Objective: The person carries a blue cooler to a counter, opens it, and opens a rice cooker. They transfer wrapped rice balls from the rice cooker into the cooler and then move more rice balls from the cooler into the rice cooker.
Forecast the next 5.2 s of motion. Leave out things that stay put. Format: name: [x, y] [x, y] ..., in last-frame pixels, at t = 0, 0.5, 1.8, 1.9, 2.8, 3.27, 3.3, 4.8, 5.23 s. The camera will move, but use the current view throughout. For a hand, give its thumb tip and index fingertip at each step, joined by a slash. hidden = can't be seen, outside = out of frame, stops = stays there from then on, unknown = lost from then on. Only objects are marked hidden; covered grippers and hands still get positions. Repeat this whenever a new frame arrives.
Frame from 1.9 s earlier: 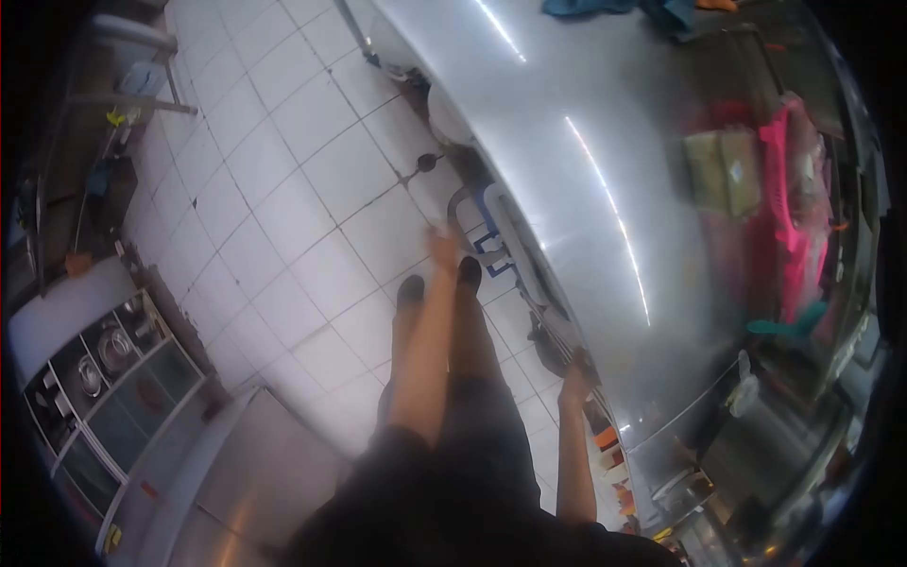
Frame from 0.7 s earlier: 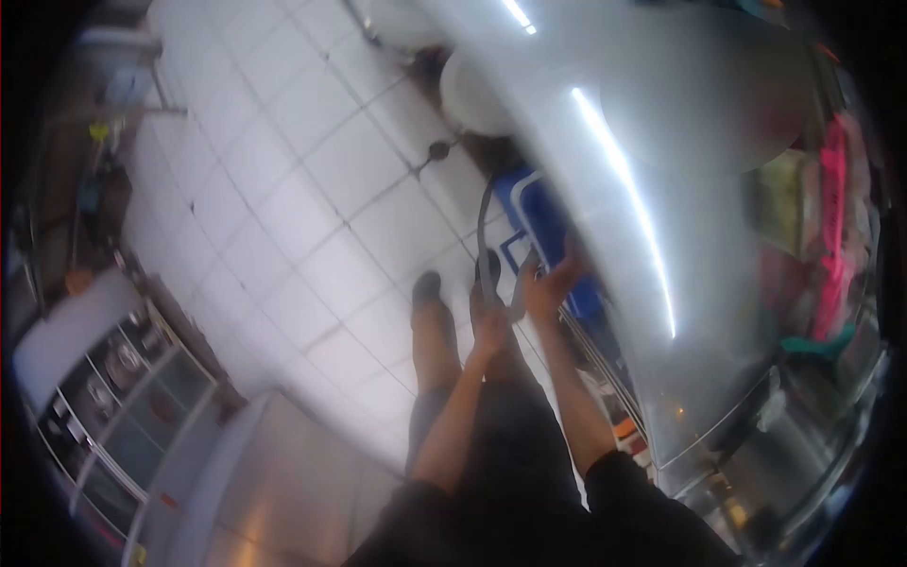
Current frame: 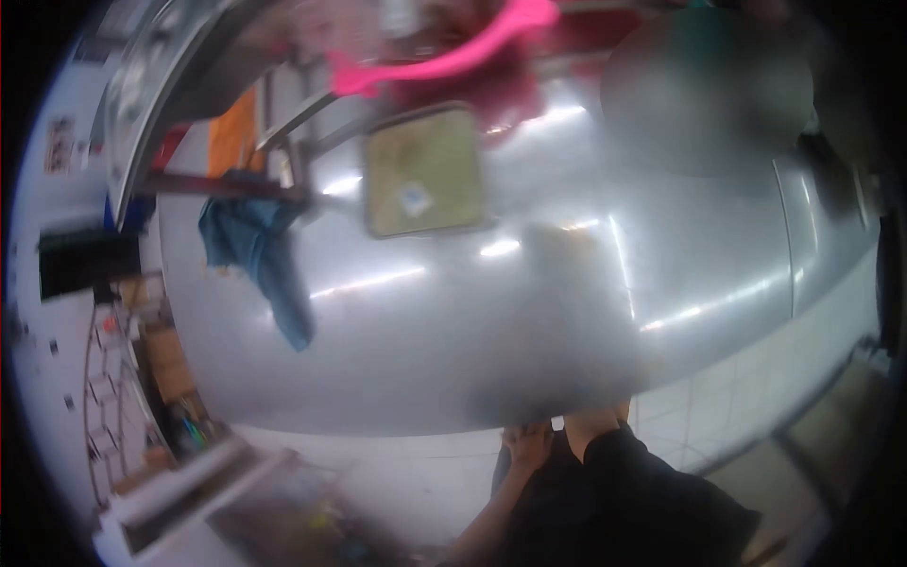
blue cooler with hinged lid: [553, 293] [554, 294] [571, 331] [573, 331] [582, 437] [627, 557] [628, 561] [624, 543] outside
left hand: [556, 436]/[548, 416] [538, 467]/[540, 449] [551, 211]/[541, 203] [550, 213]/[539, 204] [487, 407]/[479, 393] outside/[467, 554] outside/[465, 561] outside/[450, 563] outside
right hand: [573, 347]/[571, 347] [588, 318]/[583, 314] [624, 385]/[616, 384] [625, 386]/[617, 385] [681, 463]/[678, 466] [761, 548]/[760, 543] [761, 552]/[761, 546] [792, 499]/[781, 498] unknown

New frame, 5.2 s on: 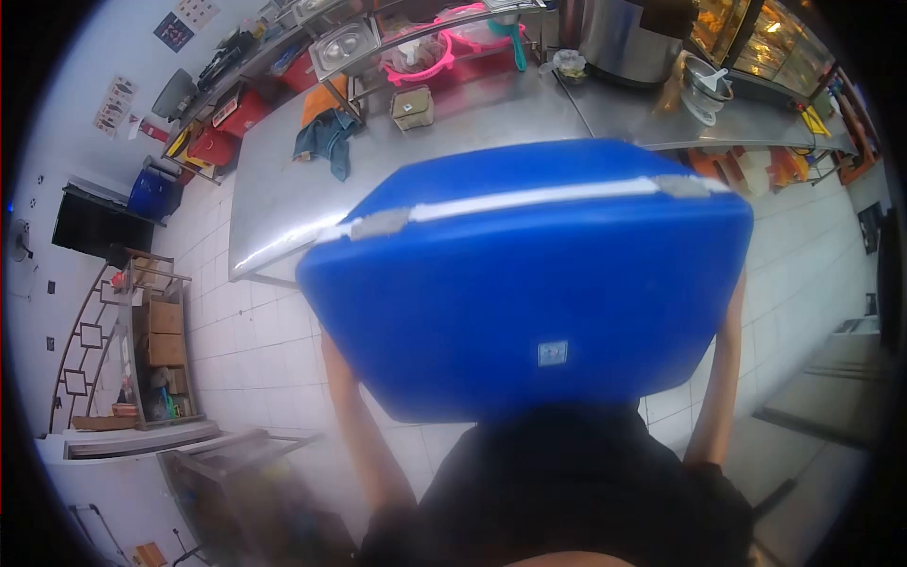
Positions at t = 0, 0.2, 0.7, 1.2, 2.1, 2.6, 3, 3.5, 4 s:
blue cooler with hinged lid: [527, 291] [523, 265] [509, 192] [480, 124] [552, 138] [518, 129] [470, 108] [472, 82] [471, 65]
small olive-green box: [411, 108] [411, 108] [411, 108] [411, 106] [411, 104] [345, 159] [291, 141] hidden hidden
left hand: [346, 312]/[344, 303] [330, 271]/[337, 267] [323, 192]/[339, 215] [306, 132]/[329, 154] [399, 102]/[394, 106] [328, 165]/[327, 167] [347, 206]/[330, 197] [361, 213]/[360, 215] [352, 187]/[317, 191]
right hand: [725, 246]/[714, 242] [735, 200]/[718, 196] [680, 132]/[689, 130] [639, 53]/[645, 48] [584, 21]/[590, 15] [572, 20]/[578, 14] [576, 16]/[581, 10] outside outside

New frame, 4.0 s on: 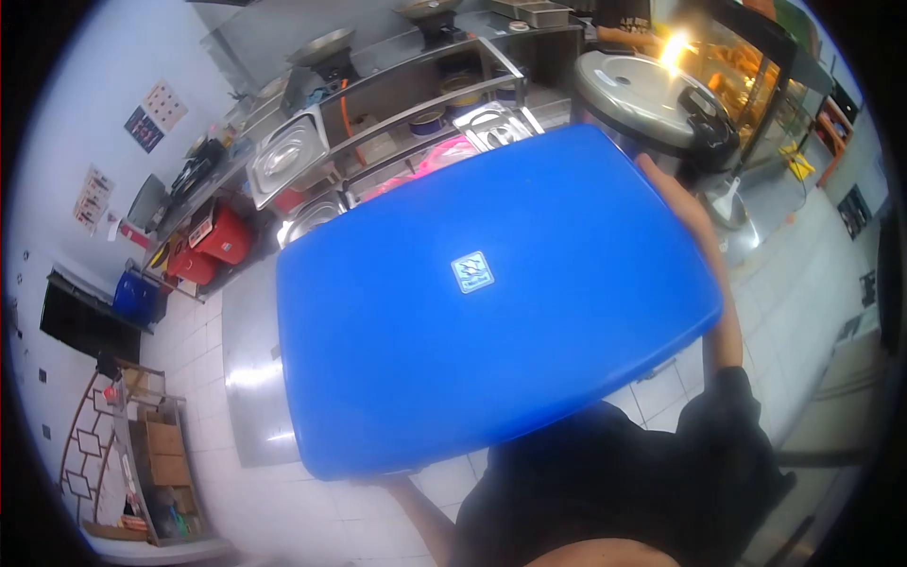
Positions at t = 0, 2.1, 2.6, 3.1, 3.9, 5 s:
blue cooler with hinged lid: [496, 305] [528, 289] stops
round rice cooker lid: [649, 96] hidden hidden hidden [599, 15] [599, 15]
wrapped rice ball: hidden [602, 190] hidden hidden [768, 212] [786, 210]
wrapped rice ball: hidden [653, 158] [653, 158] [653, 158] [662, 138] [778, 214]

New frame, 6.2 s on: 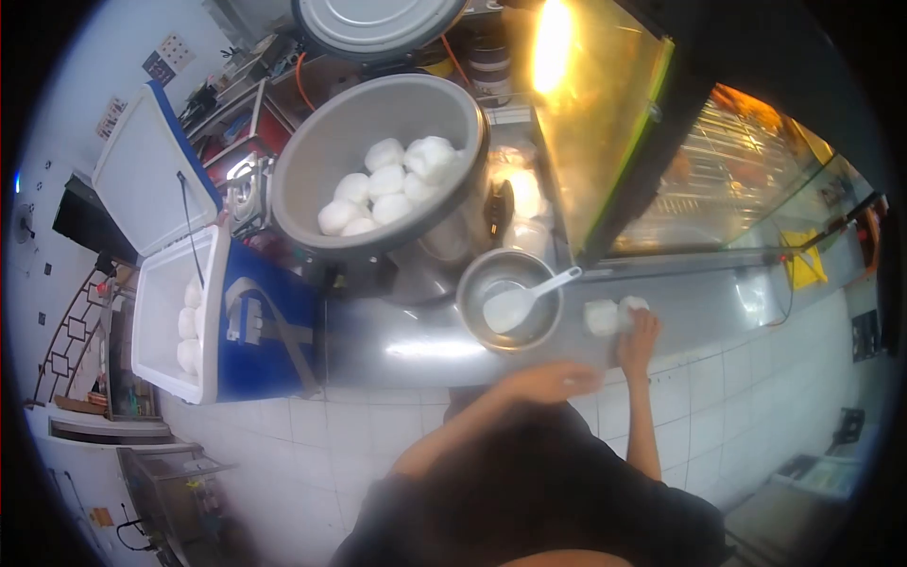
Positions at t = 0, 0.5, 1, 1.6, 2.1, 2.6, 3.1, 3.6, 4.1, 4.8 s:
metal bowl with white rice paddle: [509, 301] [509, 301] [537, 304] [500, 292] stops
wrapped rice ball: [429, 156] [429, 156] [429, 156] [409, 152] [264, 243] [349, 327] [331, 308] [309, 285] stops
wrapped rice ball: [353, 189] [353, 189] [353, 189] [353, 189] [353, 189] [346, 193] [303, 306] [371, 358] [359, 350] [340, 335]
wrapped rice ball: [391, 208] [391, 208] [391, 208] [391, 208] [391, 208] [391, 208] [381, 212] [371, 215] [271, 209] [327, 326]
left hand: [591, 376]/[594, 359] [397, 339]/[412, 339] [497, 348]/[494, 313] [293, 319]/[339, 309] [192, 284]/[247, 254] [357, 323]/[339, 319] [251, 295]/[280, 277] [348, 341]/[348, 347] [257, 307]/[295, 296] [324, 331]/[330, 339]
right hand: [633, 331]/[639, 305] [574, 324]/[581, 316] [587, 311]/[582, 305] [419, 172]/[378, 151] [249, 207]/[235, 154] [312, 223]/[336, 189] [245, 206]/[253, 169] [378, 244]/[334, 231] [260, 210]/[244, 169] [400, 206]/[354, 219]

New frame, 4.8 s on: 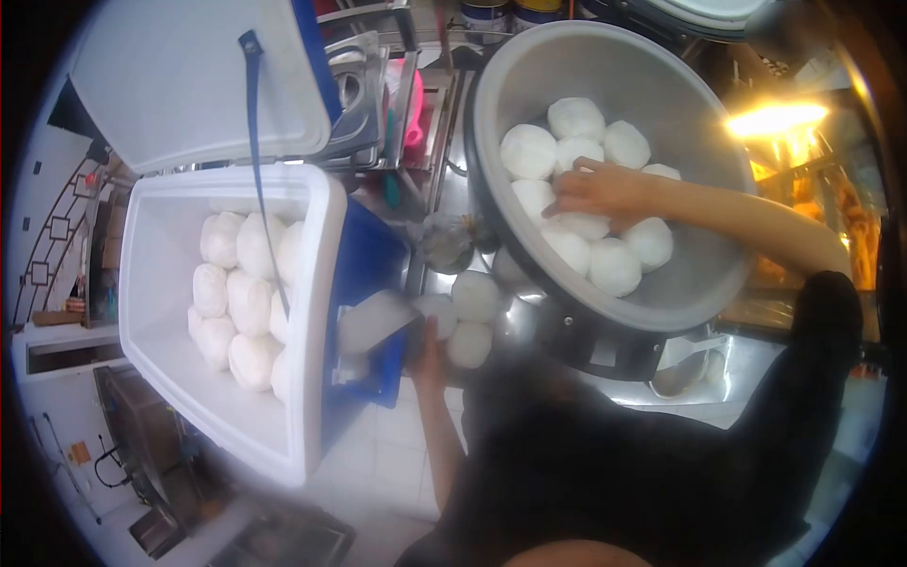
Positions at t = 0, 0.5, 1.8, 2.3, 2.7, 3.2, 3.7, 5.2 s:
wrapped rice ball: [581, 217] [624, 194] [422, 362] [422, 362] [422, 362] [422, 362] [422, 362] hidden
wrapped rice ball: [614, 266] [614, 266] [676, 239] [461, 353] [438, 304] [435, 306] stops
wrapped rice ball: [648, 242] [648, 242] hidden [647, 245] [653, 247] [538, 358] [485, 304] [471, 286]
wrapped rice ball: [622, 189] [622, 189] [622, 189] [622, 189] [622, 189] [622, 189] [619, 196] [471, 346]
left hand: [430, 322]/[426, 324] [452, 357]/[414, 338] [442, 380]/[433, 362] [465, 348]/[448, 340] [443, 310]/[418, 312] [430, 436]/[484, 347] [498, 307]/[489, 298] [468, 355]/[457, 338]
right hand: [613, 218]/[557, 214] [664, 243]/[587, 158] [698, 268]/[611, 173] [658, 258]/[609, 230] [663, 248]/[614, 227] [656, 260]/[591, 164] [646, 215]/[592, 185] [593, 188]/[543, 147]

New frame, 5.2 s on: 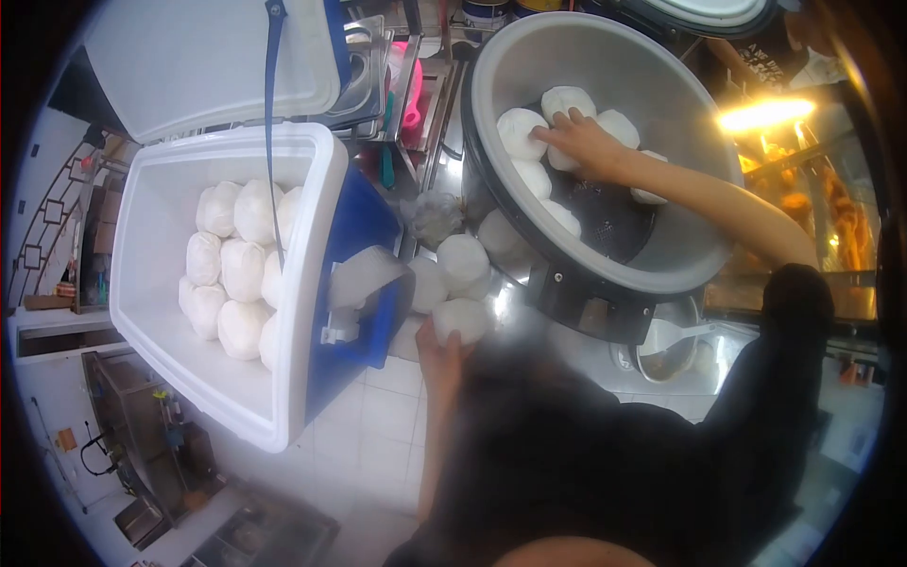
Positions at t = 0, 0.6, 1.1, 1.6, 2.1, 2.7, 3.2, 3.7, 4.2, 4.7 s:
wrapped rice ball: [565, 153] [571, 311] [427, 347] [413, 335] stops
wrapped rice ball: [651, 179] [651, 179] [651, 179] [642, 160] [481, 393] [519, 316] [514, 303] hidden hidden hidden
wrapped rice ball: [530, 179] [530, 179] [530, 179] [530, 179] [530, 179] [528, 175] [527, 170] [499, 416] [508, 359] [530, 347]
wrapped rice ball: [560, 218] [560, 218] [560, 218] [560, 218] [560, 218] [560, 218] [560, 218] [560, 218] [555, 232] [605, 207]
left hand: [458, 329]/[447, 314] [442, 367]/[459, 325] [437, 341]/[406, 335] [436, 350]/[414, 324] [456, 381]/[494, 353] [530, 332]/[543, 310] [535, 334]/[535, 303] [432, 399]/[497, 344] [507, 355]/[489, 340] [447, 380]/[472, 315]
right hand: [583, 170]/[536, 129] [678, 414]/[641, 150] [666, 197]/[614, 138] [672, 204]/[623, 119] [586, 193]/[557, 154] [529, 209]/[499, 158] [530, 193]/[507, 140] [639, 238]/[581, 139] [592, 250]/[535, 217] [654, 239]/[559, 115]

